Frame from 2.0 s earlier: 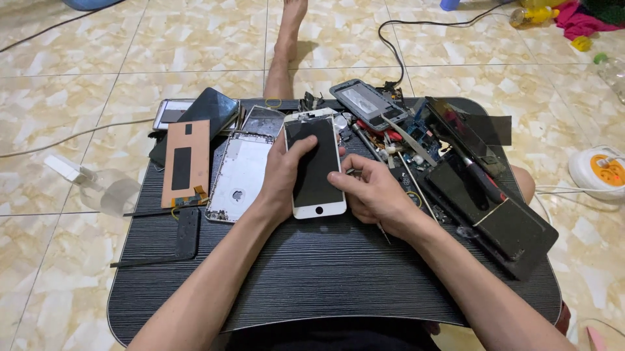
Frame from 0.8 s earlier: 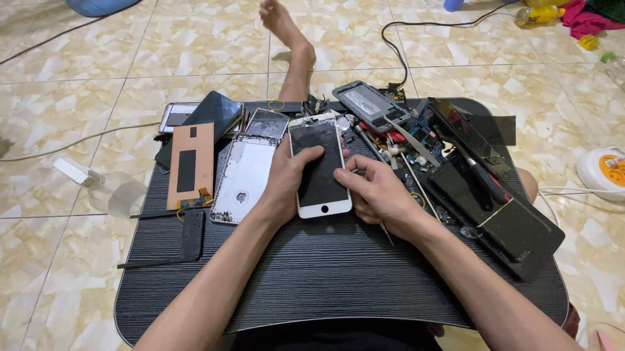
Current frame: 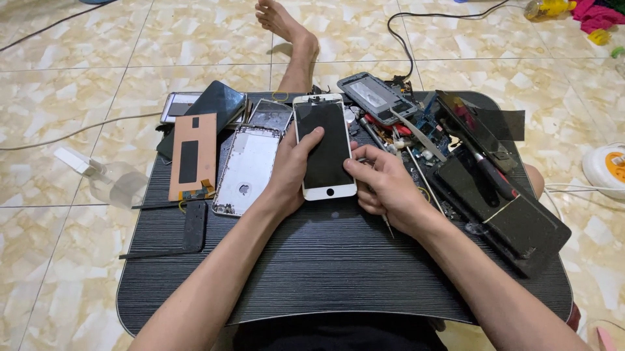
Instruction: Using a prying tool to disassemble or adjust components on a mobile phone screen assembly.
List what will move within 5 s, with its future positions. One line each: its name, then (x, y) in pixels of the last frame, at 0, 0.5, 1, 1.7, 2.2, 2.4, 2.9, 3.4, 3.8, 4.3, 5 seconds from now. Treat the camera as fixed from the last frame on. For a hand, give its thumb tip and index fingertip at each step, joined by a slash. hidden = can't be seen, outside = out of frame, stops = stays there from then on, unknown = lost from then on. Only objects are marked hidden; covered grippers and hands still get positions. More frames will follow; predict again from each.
white phone screen assembly: (324, 147) (327, 144) (328, 141) (326, 128) (323, 129) (315, 133) (296, 145) (298, 144) (302, 140) stops
left hand: (329, 126)/(330, 116) (321, 133)/(325, 117) (324, 138)/(322, 113) (319, 133)/(316, 109) (321, 133)/(314, 108) (290, 113)/(321, 113) (267, 110)/(328, 112) (272, 108)/(332, 108) (271, 111)/(326, 104) stops
right hand: (346, 160)/(345, 162) (350, 158)/(347, 158) (352, 157)/(350, 158) (354, 158)/(352, 151) (354, 156)/(351, 147) (330, 180)/(331, 144) (337, 177)/(326, 159) (340, 173)/(327, 157) (335, 176)/(333, 138) stops

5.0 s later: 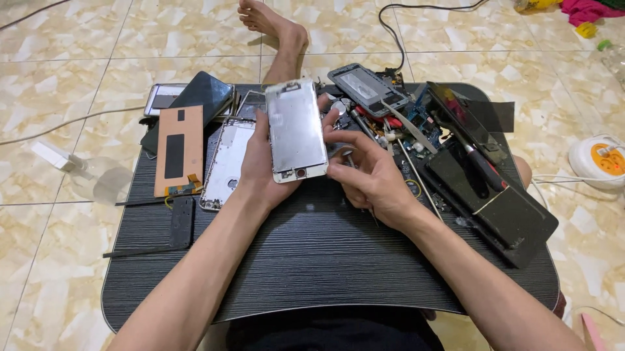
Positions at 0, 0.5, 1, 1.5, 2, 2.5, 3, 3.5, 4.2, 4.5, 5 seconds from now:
white phone screen assembly: (296, 130) (292, 127) (294, 129) (294, 128) (299, 133) (310, 150) (313, 155) (308, 164) (312, 159) (307, 159) (306, 170)
left hand: (258, 104)/(315, 91) (250, 104)/(311, 92) (259, 107)/(312, 93) (253, 108)/(312, 94) (262, 103)/(323, 97) (312, 116)/(324, 110) (319, 114)/(324, 115) (304, 128)/(316, 132) (316, 109)/(316, 122) (311, 108)/(308, 122) (298, 114)/(312, 137)
right hand: (328, 167)/(324, 134) (327, 167)/(323, 134) (327, 166)/(322, 132) (329, 163)/(324, 133) (331, 160)/(330, 151) (331, 172)/(336, 164) (329, 172)/(332, 164) (323, 183)/(324, 172) (337, 173)/(332, 174) (333, 173)/(329, 176) (334, 172)/(327, 178)

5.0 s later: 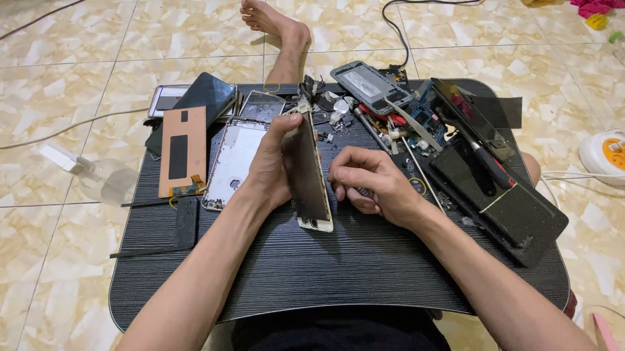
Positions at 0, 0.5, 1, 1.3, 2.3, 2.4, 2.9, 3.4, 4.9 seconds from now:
white phone screen assembly: (308, 169) (309, 169) (322, 169) (327, 173) (336, 196) (336, 196) (338, 199) stops
thin silver screwdriver: (368, 193) (366, 192) (409, 135) (415, 131) (414, 135) (414, 135) (418, 135) (422, 129) (423, 130)
left hand: (299, 112)/(314, 136) (304, 113)/(310, 136) (334, 129)/(323, 137) (339, 141)/(316, 110) (357, 172)/(350, 164) (355, 173)/(346, 166) (356, 176)/(348, 169) (392, 172)/(382, 166) (388, 168)/(387, 167)
right hand: (337, 171)/(329, 177) (340, 173)/(326, 170) (435, 79)/(421, 70) (451, 89)/(445, 78) (421, 108)/(421, 92) (421, 110)/(420, 92) (429, 105)/(429, 89) (440, 101)/(445, 88) (438, 101)/(443, 87)

